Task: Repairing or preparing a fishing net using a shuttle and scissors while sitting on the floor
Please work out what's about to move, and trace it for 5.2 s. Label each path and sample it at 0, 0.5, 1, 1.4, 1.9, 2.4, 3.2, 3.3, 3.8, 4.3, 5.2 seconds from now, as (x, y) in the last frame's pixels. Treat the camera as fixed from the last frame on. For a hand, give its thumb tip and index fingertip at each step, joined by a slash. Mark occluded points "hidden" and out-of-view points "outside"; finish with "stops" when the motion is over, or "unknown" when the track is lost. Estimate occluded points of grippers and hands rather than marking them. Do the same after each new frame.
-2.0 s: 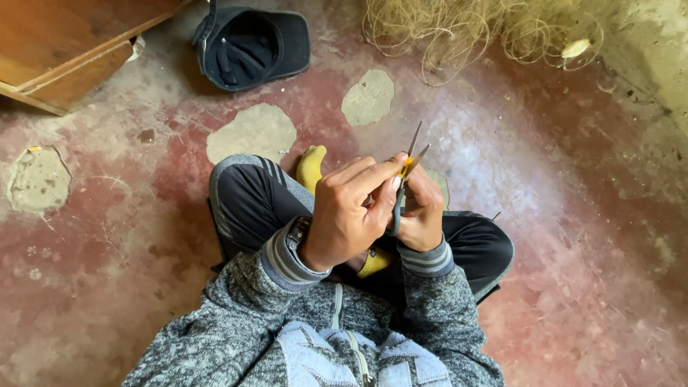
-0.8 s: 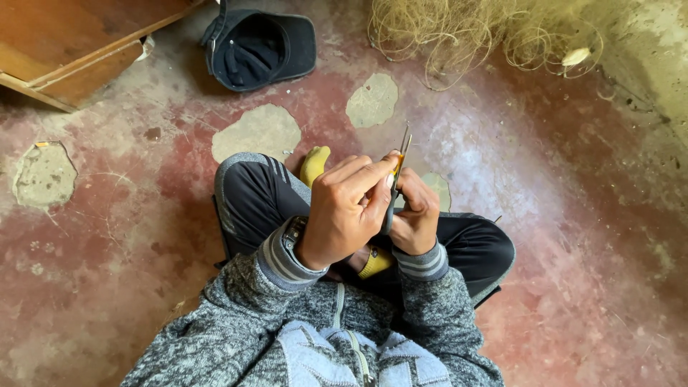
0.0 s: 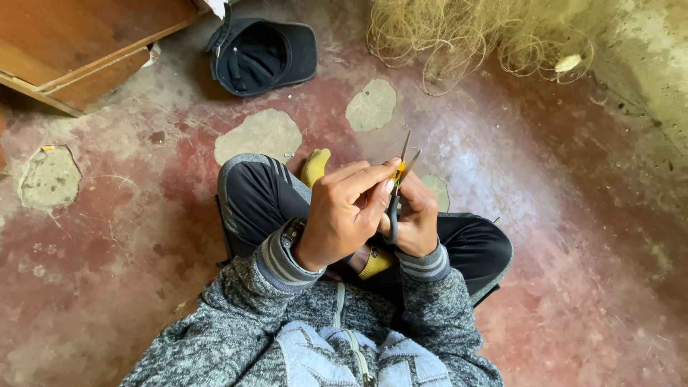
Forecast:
black-handled scissors: (397, 187) (395, 189) (390, 191) (388, 195) (387, 195) (387, 195) (391, 195) (389, 197) (385, 200) (384, 201) (377, 204)
yellow-orange netting shuttle: (394, 174) (394, 176) (388, 177) (386, 181) (385, 182) (386, 184) (390, 186) (388, 187) (382, 190) (380, 191) (373, 194)
left hand: (387, 179)/(400, 165) (388, 179)/(401, 173) (382, 181)/(394, 176) (379, 184)/(391, 181) (379, 187)/(389, 185) (380, 189)/(392, 183) (381, 193)/(397, 176) (379, 193)/(395, 182) (374, 195)/(390, 186) (373, 197)/(386, 189) (367, 198)/(382, 190)
right hand: (368, 210)/(378, 191) (367, 210)/(379, 197) (360, 211)/(376, 199) (356, 216)/(373, 203) (357, 216)/(375, 204) (356, 213)/(372, 203) (361, 222)/(373, 204) (357, 221)/(372, 205) (352, 226)/(369, 211) (355, 226)/(368, 207) (350, 229)/(366, 216)

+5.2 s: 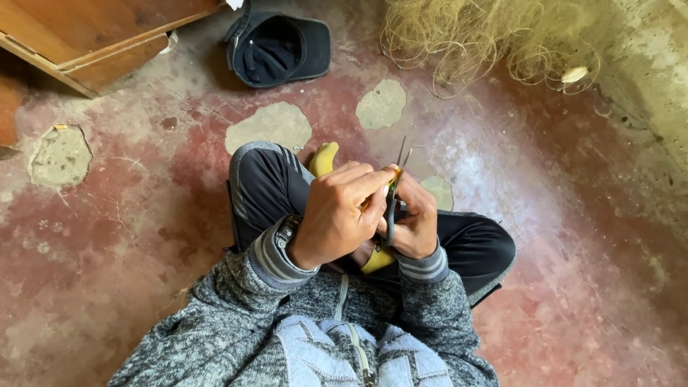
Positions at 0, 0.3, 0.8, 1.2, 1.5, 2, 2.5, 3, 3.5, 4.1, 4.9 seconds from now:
black-handled scissors: (391, 190) (393, 191) (391, 191) (405, 173) (422, 169) (406, 176) (395, 183) (385, 195) (386, 188) (365, 188) (363, 188)
yellow-orange netting shuttle: (390, 177) (393, 178) (385, 184) (358, 158) (333, 144) (314, 133) (322, 155) (315, 152) (340, 161) (352, 172) (352, 176)
left hand: (384, 181)/(399, 174) (387, 183)/(399, 176) (383, 182)/(397, 173) (363, 152)/(366, 142) (336, 128)/(336, 120) (316, 119)/(314, 111) (323, 136)/(331, 129) (310, 136)/(332, 138) (343, 158)/(347, 137) (353, 172)/(358, 160) (351, 178)/(356, 166)
right hand: (364, 212)/(379, 202) (361, 213)/(379, 200) (360, 212)/(380, 205) (372, 202)/(383, 174) (399, 192)/(407, 173) (387, 200)/(389, 175) (376, 211)/(377, 180) (361, 218)/(370, 194) (351, 211)/(368, 180) (343, 192)/(361, 174) (345, 194)/(360, 174)

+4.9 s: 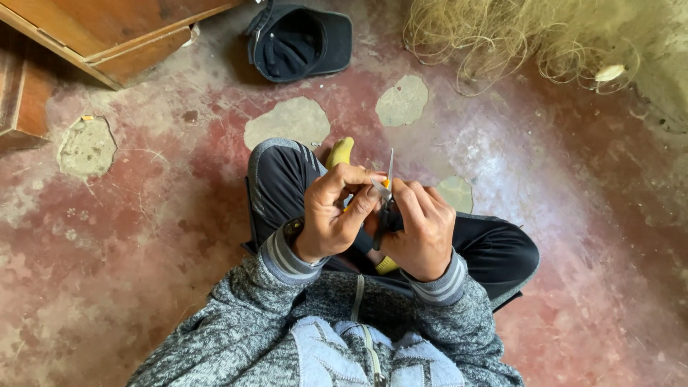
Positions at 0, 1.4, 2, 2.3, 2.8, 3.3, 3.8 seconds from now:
black-handled scissors: (388, 198) (387, 203) (388, 205) (389, 206) (390, 204) (390, 207) (401, 213)
yellow-orange netting shuttle: (378, 187) (359, 206) (361, 212) (363, 214) (362, 211) (362, 215) (371, 209)
left hand: (378, 189)/(383, 177) (378, 197)/(380, 193) (378, 198)/(383, 191) (383, 200)/(386, 195) (381, 194)/(385, 192) (383, 201)/(385, 199) (382, 198)/(389, 189)
right hand: (369, 203)/(385, 184) (374, 208)/(390, 188) (376, 215)/(389, 189) (378, 216)/(390, 194) (381, 209)/(394, 192) (387, 216)/(393, 195) (377, 214)/(393, 197)

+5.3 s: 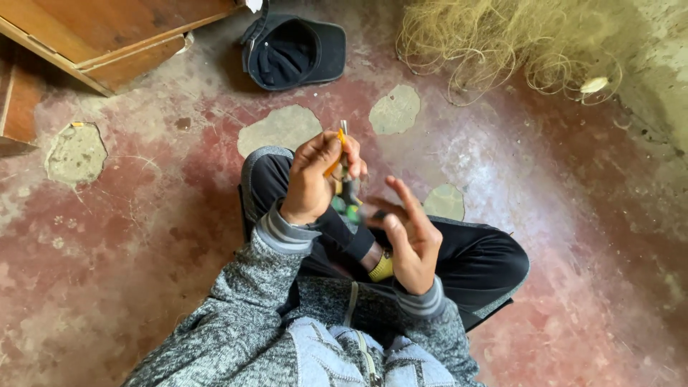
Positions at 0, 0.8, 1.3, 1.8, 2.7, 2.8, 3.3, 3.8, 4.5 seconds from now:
black-handled scissors: (347, 177) (426, 195) (409, 186) (427, 194) (402, 202) (421, 185) (411, 210) (419, 203) (422, 199)
yellow-orange netting shuttle: (334, 158) (364, 168) (382, 188) (376, 181) (380, 185) (377, 190) (376, 185) stops
left hand: (337, 141)/(347, 151) (359, 167)/(372, 156) (380, 190)/(383, 187) (373, 183)/(382, 180) (368, 185)/(386, 173) (369, 190)/(387, 178) (366, 187)/(386, 172) (372, 184)/(394, 169) (370, 183)/(386, 168)
right hand: (389, 215)/(393, 180) (412, 198)/(408, 195) (408, 185)/(394, 170) (418, 184)/(410, 176) (396, 196)/(391, 196) (419, 174)/(415, 179) (400, 193)/(398, 198) (410, 181)/(405, 185) (409, 178)/(407, 185)

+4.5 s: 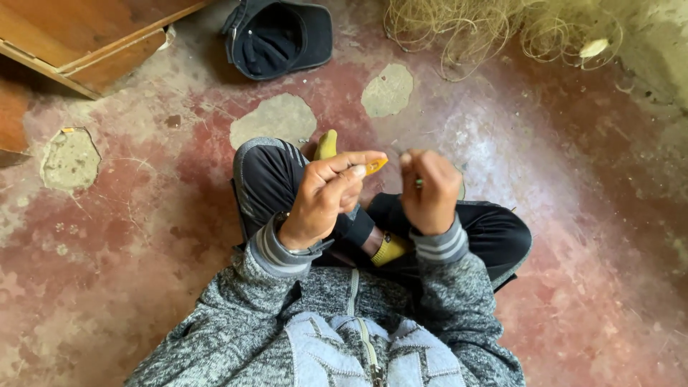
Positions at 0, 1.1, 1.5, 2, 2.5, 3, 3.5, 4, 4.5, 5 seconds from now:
black-handled scissors: (417, 181) (412, 180) (418, 173) (425, 177) (398, 194) (420, 177) (423, 197) (417, 200) (428, 183) (434, 180)
yellow-orange netting shuttle: (370, 168) (369, 180) (368, 181) (368, 176) (375, 184) (381, 202) (373, 186) (376, 182) (372, 184) (369, 175)
left hand: (362, 168)/(378, 151) (357, 180)/(380, 166) (359, 182)/(377, 168) (359, 177)/(378, 161) (366, 184)/(386, 169) (373, 203)/(394, 194) (365, 190)/(386, 175) (366, 184)/(387, 171) (361, 185)/(382, 168) (359, 178)/(383, 166)
right hand: (403, 160)/(401, 168) (402, 157)/(399, 165) (414, 153)/(406, 161) (418, 159)/(410, 165) (389, 186)/(385, 186) (411, 163)/(408, 167) (413, 181)/(413, 186) (404, 179)/(405, 183) (420, 161)/(421, 179) (432, 162)/(417, 171)

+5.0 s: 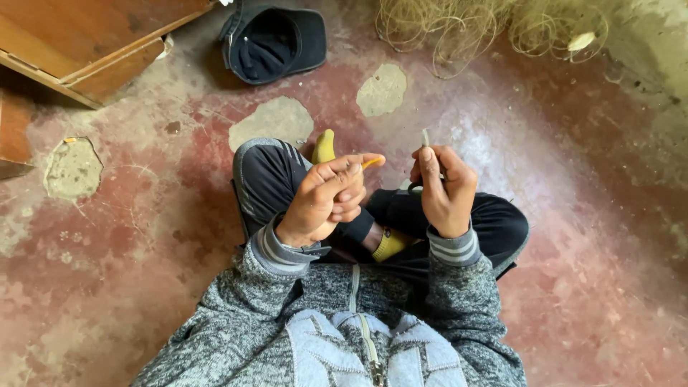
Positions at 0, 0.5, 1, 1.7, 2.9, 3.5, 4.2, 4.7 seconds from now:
black-handled scissors: (429, 167) (404, 174) (416, 181) (389, 186) (415, 186) (385, 188) (413, 198) (417, 191)
yellow-orange netting shuttle: (367, 164) (360, 166) (370, 178) (370, 172) (359, 170) (367, 176) (363, 181) (363, 184)
left hand: (357, 167)/(379, 156) (356, 165)/(372, 168) (360, 177)/(381, 165) (361, 173)/(378, 158) (352, 172)/(367, 156) (359, 178)/(375, 162) (353, 184)/(372, 167) (354, 185)/(373, 169)
right hand: (427, 149)/(413, 159) (394, 164)/(390, 163) (404, 161)/(398, 161) (384, 180)/(378, 177) (400, 168)/(398, 166) (379, 178)/(373, 173) (398, 178)/(395, 176) (405, 174)/(399, 170)

